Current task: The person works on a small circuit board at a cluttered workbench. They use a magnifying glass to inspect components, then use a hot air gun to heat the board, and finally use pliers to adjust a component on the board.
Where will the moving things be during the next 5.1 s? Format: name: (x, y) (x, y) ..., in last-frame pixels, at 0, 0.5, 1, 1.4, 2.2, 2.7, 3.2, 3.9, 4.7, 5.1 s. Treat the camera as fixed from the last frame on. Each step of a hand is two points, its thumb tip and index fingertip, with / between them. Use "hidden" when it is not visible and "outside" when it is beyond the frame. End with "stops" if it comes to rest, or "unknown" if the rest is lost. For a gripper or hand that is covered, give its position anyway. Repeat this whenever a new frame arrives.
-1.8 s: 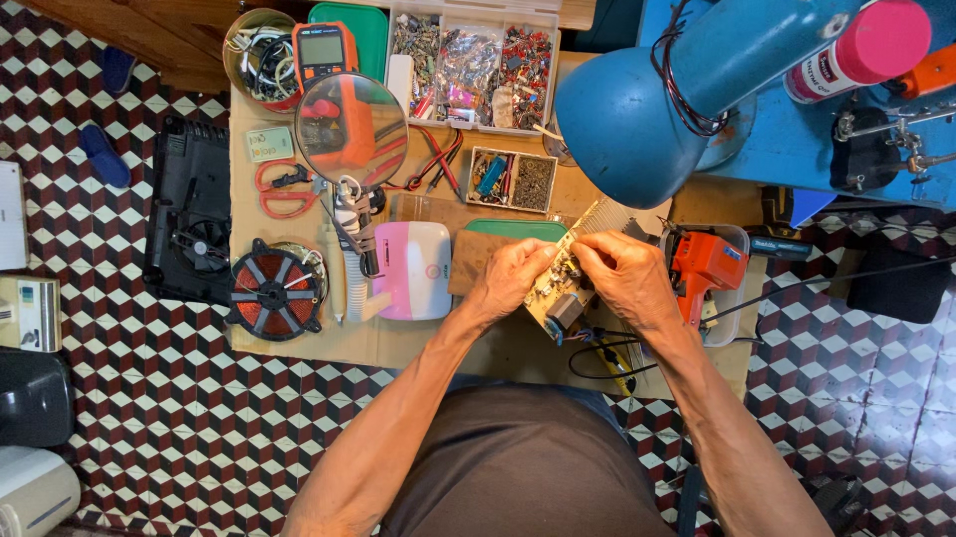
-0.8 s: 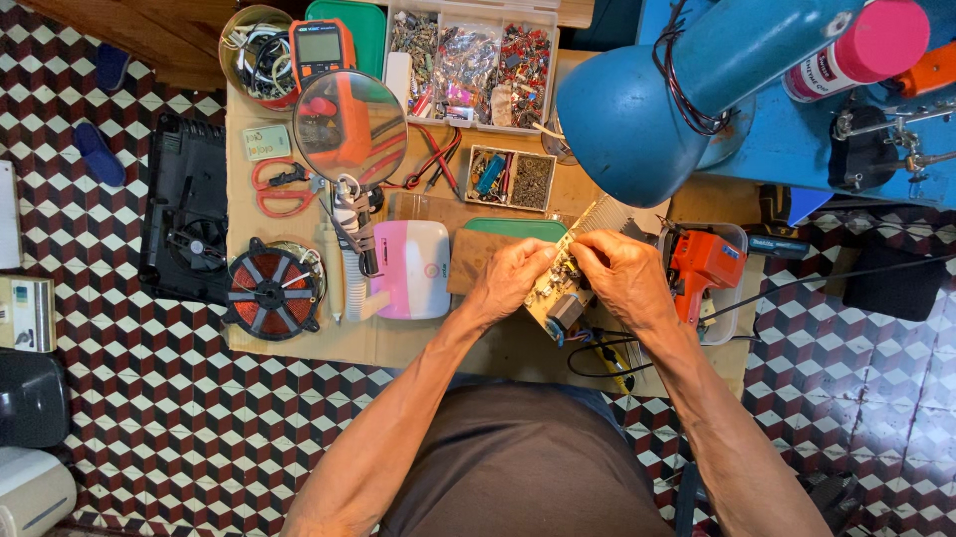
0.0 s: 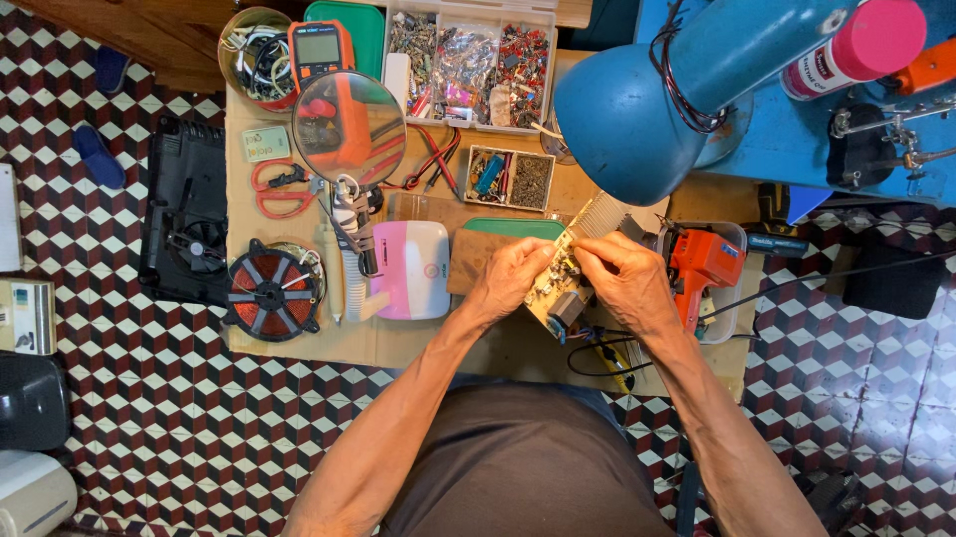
green and tan circuit board with heatsink: (575, 265) (575, 264) (575, 263) (575, 264) (574, 263) (574, 262) (553, 242) (566, 231) (561, 252) (561, 254)
left hand: (548, 251)/(557, 253) (549, 251)/(556, 250) (548, 249)/(556, 247) (548, 250)/(557, 251) (548, 252)/(557, 252) (544, 251)/(552, 251) (520, 242)/(534, 235) (517, 245)/(523, 223) (531, 256)/(539, 230) (531, 259)/(540, 237)
right hand: (581, 257)/(577, 242) (577, 250)/(575, 240) (573, 248)/(571, 239) (573, 247)/(573, 238) (572, 249)/(571, 242) (591, 244)/(588, 233) (580, 280)/(599, 251) (606, 261)/(592, 236) (601, 264)/(603, 243) (602, 262)/(604, 244)

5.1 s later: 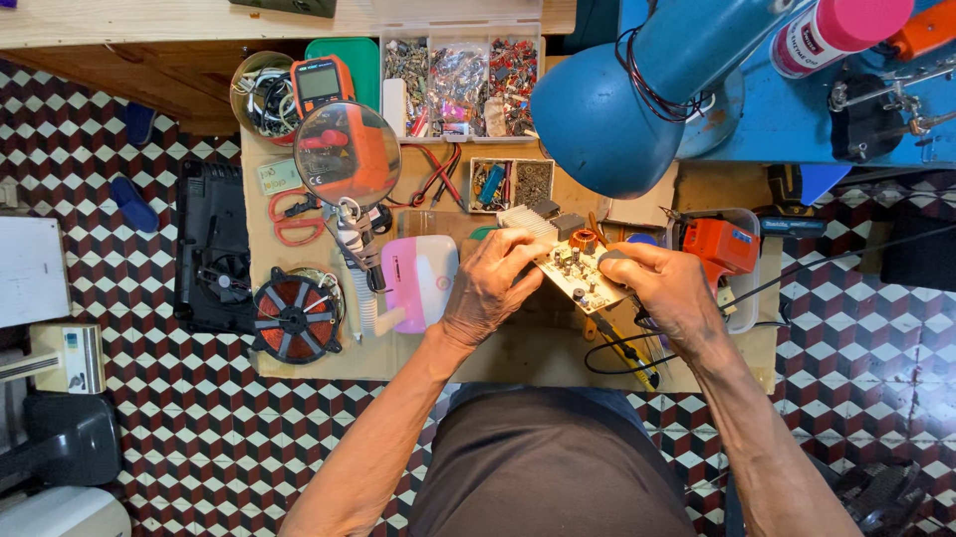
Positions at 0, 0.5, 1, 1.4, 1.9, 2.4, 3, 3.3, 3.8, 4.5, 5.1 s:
green and tan circuit board with heatsink: (568, 263) (580, 267) (572, 284) (561, 289) (599, 254) (589, 255) (588, 262) stops
left hand: (539, 269)/(544, 247) (544, 275)/(546, 258) (544, 287)/(549, 285) (543, 285)/(545, 285) (553, 241)/(574, 245) (553, 245)/(568, 245) (549, 254)/(563, 251) (547, 256)/(560, 253) (548, 258)/(564, 255) (555, 254)/(569, 251) (561, 258)/(567, 261)
right hand: (609, 267)/(611, 249) (622, 256)/(620, 295) (617, 200)/(611, 253) (582, 298)/(582, 287) (616, 274)/(622, 239) (606, 267)/(615, 231) (604, 274)/(611, 240) (604, 277)/(609, 242) (608, 282)/(617, 248) (610, 278)/(616, 247) (604, 285)/(616, 252)

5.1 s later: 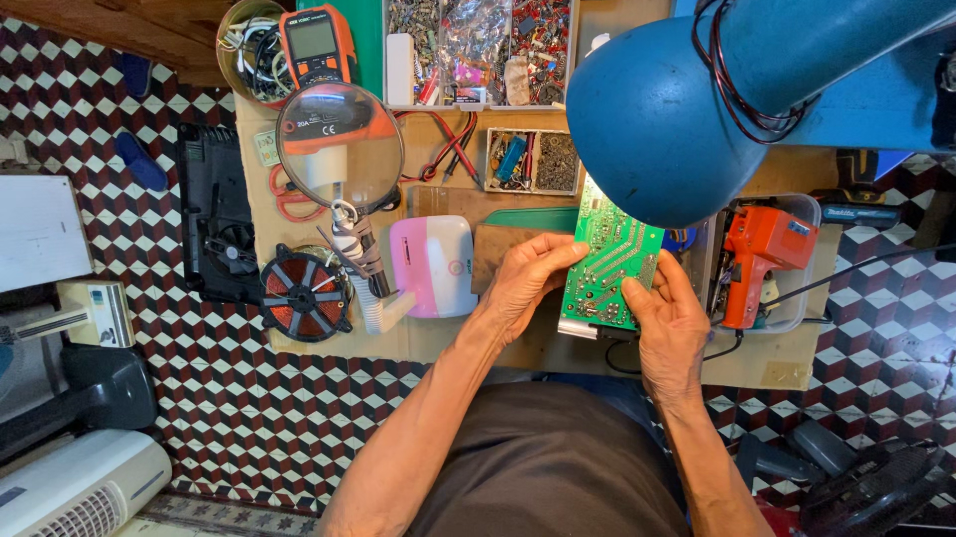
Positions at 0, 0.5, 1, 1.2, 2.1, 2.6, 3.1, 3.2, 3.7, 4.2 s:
left hand: (578, 248)/(585, 248) (582, 254)/(585, 244) (587, 269)/(591, 246) (587, 271)/(591, 247) (586, 260)/(593, 243) (584, 255)/(590, 243) (586, 260)/(588, 246) stops

